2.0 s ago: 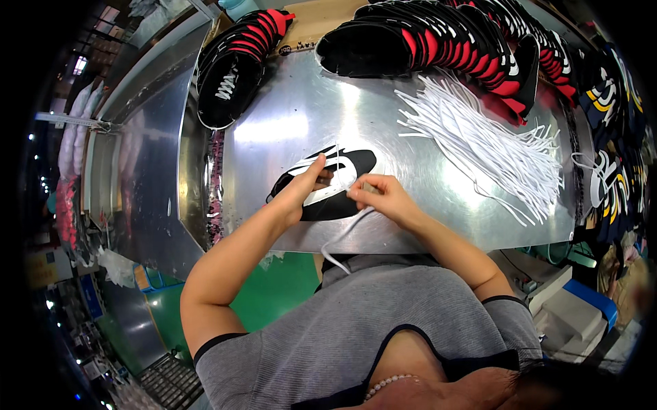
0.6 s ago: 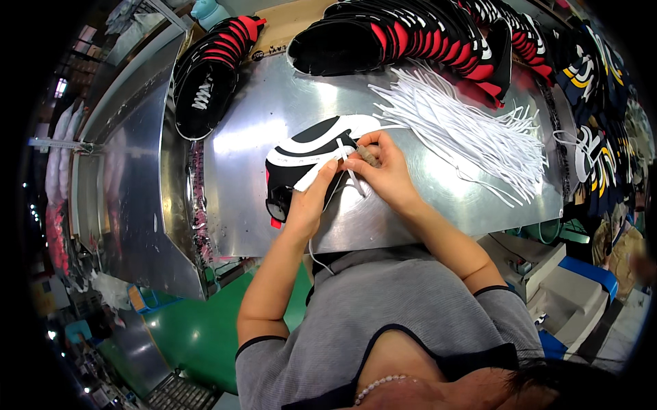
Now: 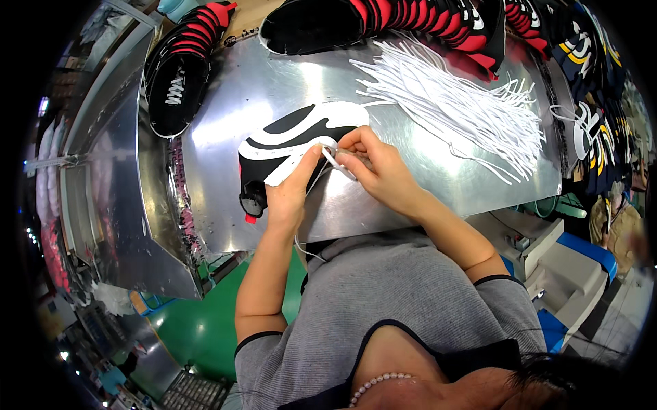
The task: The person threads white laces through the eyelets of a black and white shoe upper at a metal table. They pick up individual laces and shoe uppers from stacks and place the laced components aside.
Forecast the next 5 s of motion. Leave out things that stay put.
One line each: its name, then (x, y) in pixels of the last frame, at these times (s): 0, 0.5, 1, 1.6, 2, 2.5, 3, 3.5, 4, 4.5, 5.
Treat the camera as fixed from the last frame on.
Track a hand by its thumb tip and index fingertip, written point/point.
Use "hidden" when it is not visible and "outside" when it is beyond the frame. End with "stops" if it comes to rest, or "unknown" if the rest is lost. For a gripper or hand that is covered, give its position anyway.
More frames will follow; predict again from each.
black and white shoe upper: (296, 146) (299, 149) (297, 169) (303, 149) (288, 139) (280, 114) (240, 64) (318, 155) (315, 157) (321, 160) (313, 166)
white shoelace: (334, 163) (338, 167) (342, 179) (344, 166) (327, 146) (316, 147) (315, 133) (350, 154) (342, 158) (342, 153) (356, 188)
wooden-handled lacing hook: (354, 155) (360, 153) (365, 130) (371, 103) (388, 103) (353, 129) (392, 215) (368, 142) (362, 155) (354, 166) (368, 155)
left hand: (317, 151)/(313, 138) (320, 156)/(317, 144) (323, 173)/(324, 162) (333, 190)/(325, 163) (306, 158)/(306, 146) (305, 147)/(301, 133) (261, 107)/(248, 90) (331, 166)/(325, 159) (337, 160)/(326, 163) (335, 176)/(332, 163) (322, 196)/(329, 189)
right hand: (338, 159)/(344, 147) (346, 155)/(348, 151) (339, 164)/(342, 148) (339, 120)/(349, 98) (366, 102)/(374, 98) (340, 133)/(335, 128) (383, 222)/(386, 218) (350, 151)/(345, 145) (358, 156)/(360, 152) (352, 170)/(359, 160) (410, 160)/(412, 150)

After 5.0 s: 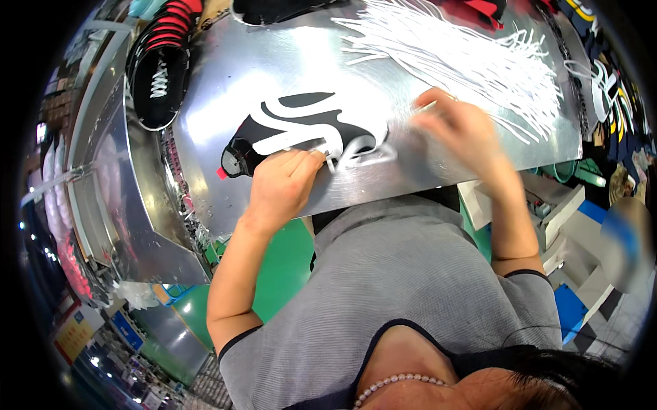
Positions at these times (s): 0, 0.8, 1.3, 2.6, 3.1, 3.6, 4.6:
black and white shoe upper: (303, 131) (317, 124) (316, 120) (319, 125) (320, 124) (323, 126) (329, 129)
white shoelace: (354, 152) (352, 157) (345, 156) (346, 125) (351, 146) (354, 140) (282, 118)
wooden-handled lacing hook: (366, 114) (389, 94) (389, 96) (379, 92) (365, 119) (365, 124) hidden
left hand: (317, 163)/(323, 155) (325, 115)/(330, 118) (308, 126)/(306, 124) (322, 117)/(318, 125) (342, 122)/(338, 123) (342, 128)/(340, 131) (157, 182)/(149, 175)
right hand: (413, 117)/(416, 105) (356, 108)/(376, 91) (355, 107)/(372, 94) (357, 96)/(354, 91) (350, 126)/(355, 103) (369, 128)/(370, 124) (350, 88)/(349, 78)

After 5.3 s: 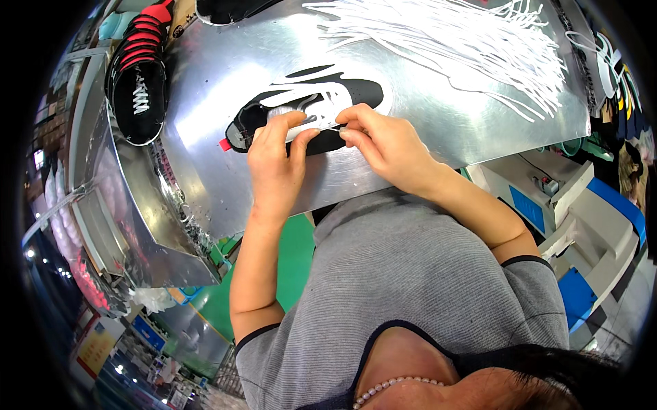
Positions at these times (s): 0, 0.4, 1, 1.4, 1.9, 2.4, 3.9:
black and white shoe upper: (306, 109) (306, 109) (297, 109) (316, 112) (323, 128) (308, 143) (327, 111)
white shoelace: (324, 109) (323, 107) (311, 99) (302, 123) (337, 114) (338, 144) (348, 104)
wooden-handled lacing hook: (342, 126) (339, 127) (325, 118) (323, 127) (378, 35) (334, 110) (359, 135)
left hand: (315, 132)/(300, 121) (317, 133)/(306, 122) (320, 141)/(318, 124) (327, 155)/(328, 151) (330, 165)/(327, 157) (321, 135)/(295, 121) (329, 139)/(313, 114)
right hand: (345, 134)/(345, 120) (340, 133)/(345, 120) (326, 129)/(328, 111) (329, 139)/(324, 129) (333, 70)/(319, 56) (320, 121)/(319, 114) (367, 145)/(367, 137)

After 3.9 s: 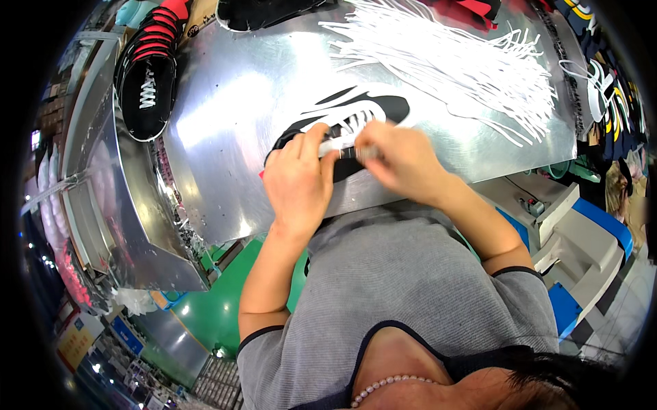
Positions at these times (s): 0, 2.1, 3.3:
black and white shoe upper: (334, 128) (320, 125) (329, 137)
wooden-handled lacing hook: (361, 153) (365, 147) (399, 54)
left hand: (334, 154)/(321, 130) (348, 150)/(337, 143) (344, 169)/(338, 153)
right hand: (368, 162)/(369, 156) (364, 147)/(370, 147) (371, 67)/(369, 52)

